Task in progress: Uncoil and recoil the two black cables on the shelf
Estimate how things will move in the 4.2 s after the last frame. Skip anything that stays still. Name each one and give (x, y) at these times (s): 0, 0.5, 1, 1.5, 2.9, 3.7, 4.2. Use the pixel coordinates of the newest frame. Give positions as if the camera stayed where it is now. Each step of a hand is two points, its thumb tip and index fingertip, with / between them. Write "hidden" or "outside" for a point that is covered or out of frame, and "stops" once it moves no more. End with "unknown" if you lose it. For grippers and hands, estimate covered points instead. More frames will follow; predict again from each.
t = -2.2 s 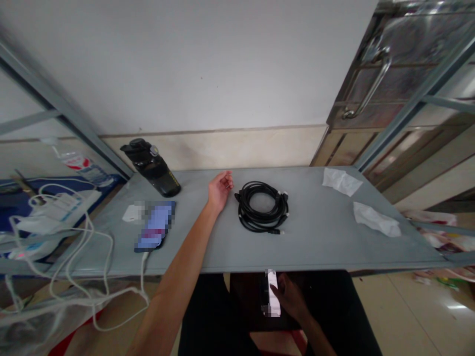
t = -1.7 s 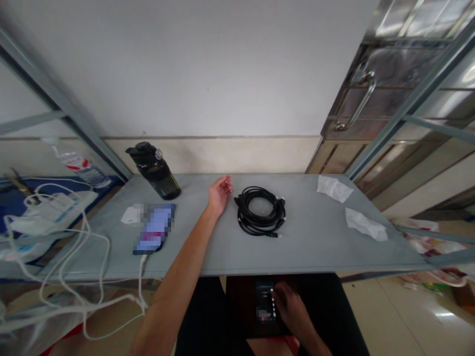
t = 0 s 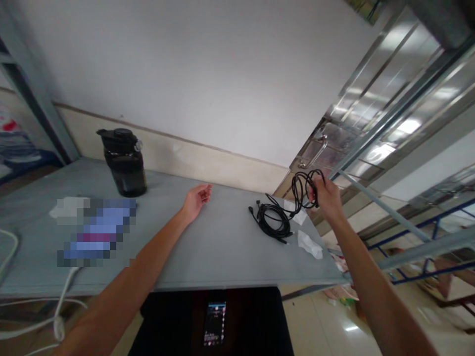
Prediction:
black cable: (294, 194) (334, 166) (389, 124) (299, 149) (216, 194) (205, 203) (207, 203)
left hand: (208, 186)/(210, 187) (207, 186)/(209, 187) (209, 186)/(212, 188) (223, 240)/(242, 236) (185, 183)/(191, 182) (207, 182)/(205, 185) (212, 189)/(208, 184)

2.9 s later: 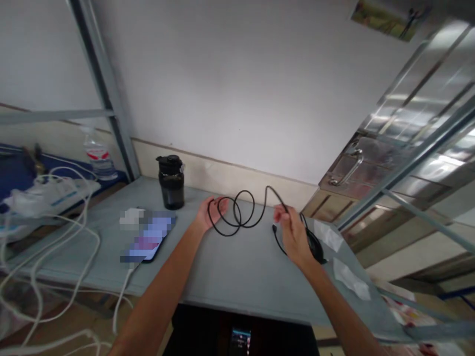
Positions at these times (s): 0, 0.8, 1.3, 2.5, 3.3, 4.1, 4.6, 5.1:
black cable: (243, 211) (233, 217) (236, 218) (230, 221) stops
black cable: (309, 240) (309, 240) (309, 240) (292, 234) (301, 207) (256, 207) (288, 225) (293, 218)
left hand: (216, 198)/(221, 198) (235, 198)/(233, 201) (239, 205)/(235, 200) (229, 197)/(229, 195) (241, 202)/(239, 202) (217, 191)/(218, 192) unknown
right hand: (283, 214)/(273, 210) (229, 231)/(231, 226) (232, 226)/(235, 218) (293, 228)/(301, 225) (314, 206)/(304, 221) (302, 194)/(292, 203) outside outside

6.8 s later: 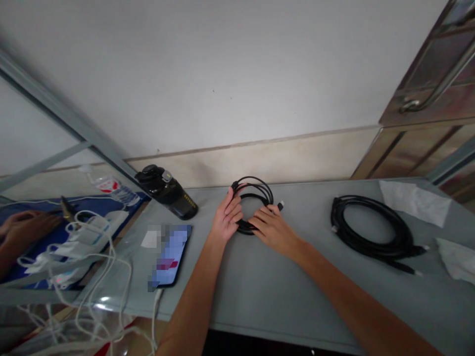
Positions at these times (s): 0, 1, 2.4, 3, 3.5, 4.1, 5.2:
black cable: (253, 196) (255, 193) (255, 207) (256, 206) (243, 212) (206, 232) (195, 236)
black cable: (373, 228) (373, 228) (373, 228) (373, 228) (373, 228) (360, 223) hidden
left hand: (231, 190)/(241, 187) (241, 195)/(243, 190) (234, 189)/(229, 188) (265, 204)/(268, 202) (262, 204)/(265, 202) (260, 204)/(264, 204) (273, 217)/(266, 197)
right hand: (249, 228)/(250, 226) (274, 210)/(263, 206) (269, 203)/(265, 199) (270, 202)/(263, 199) (273, 203)/(268, 198) (360, 243)/(358, 238) unknown

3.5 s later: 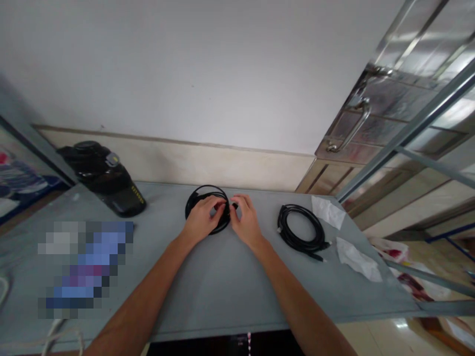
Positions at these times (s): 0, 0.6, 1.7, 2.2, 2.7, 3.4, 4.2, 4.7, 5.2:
black cable: (207, 206) (165, 222) (153, 224) (121, 248) (121, 248) (121, 248) (121, 248) (121, 248) hidden
black cable: (301, 228) (296, 228) (416, 39) (237, 188) (323, 80) (285, 104) (288, 154) (203, 172) (200, 193)
left hand: (223, 205)/(226, 204) (221, 205)/(224, 206) (232, 218)/(228, 200) (238, 229)/(237, 206) (239, 231)/(239, 209) (224, 212)/(232, 202) (183, 189)/(194, 187) (185, 189)/(200, 185) (189, 189)/(202, 187)
right hand: (233, 206)/(229, 200) (295, 242)/(294, 238) unknown

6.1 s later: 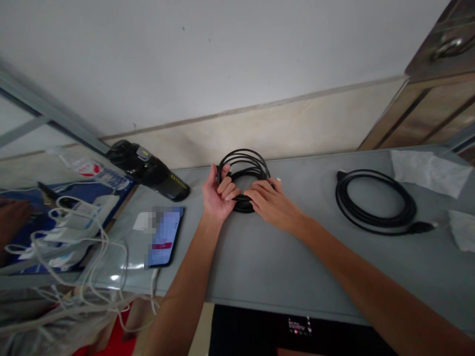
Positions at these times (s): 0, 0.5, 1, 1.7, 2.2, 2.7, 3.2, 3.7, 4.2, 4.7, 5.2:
black cable: (243, 172) (247, 170) (244, 174) (247, 185) (246, 185) (244, 181) (243, 181) (244, 180) (243, 180) (236, 186) (242, 193)
black cable: (376, 202) (376, 202) (376, 202) (376, 202) (376, 202) (376, 202) (376, 202) (376, 202) (376, 202) (368, 196) (355, 248)
left hand: (212, 165)/(228, 168) (222, 163)/(234, 164) (235, 170)/(234, 167) (228, 182)/(231, 168) (226, 174)/(231, 170) (254, 184)/(264, 183) (259, 191)/(267, 187) (262, 191)/(266, 186) (262, 191)/(267, 186) (268, 190)/(271, 187) (339, 292)/(342, 278)
right hand: (251, 200)/(244, 198) (260, 195)/(248, 198) (264, 192)/(252, 199) (265, 193)/(253, 188) (274, 190)/(265, 178) (275, 189)/(266, 180) (275, 186)/(269, 180) (275, 185)/(271, 178) (275, 185)/(271, 177) (336, 206)/(351, 196) (349, 292)/(337, 279)

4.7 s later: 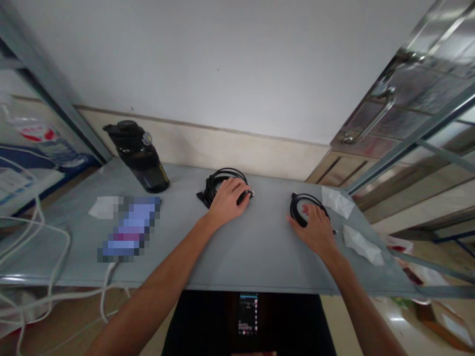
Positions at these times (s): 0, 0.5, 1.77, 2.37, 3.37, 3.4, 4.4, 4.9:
black cable: (308, 211) (301, 241) (318, 266) (235, 264) (230, 194) (231, 194) (265, 215) (265, 215)
left hand: (248, 194)/(251, 192) (289, 254)/(290, 254) (196, 244)/(203, 234) (218, 260)/(229, 253) (215, 189)/(217, 177) (217, 190)/(218, 178) (217, 311)/(204, 288) (208, 279)/(202, 269)
right hand: (290, 214)/(299, 208) (293, 261)/(287, 257) outside (231, 319)/(232, 310) (223, 219)/(230, 207) (224, 222)/(232, 209) (264, 322)/(263, 306) (256, 321)/(252, 298)

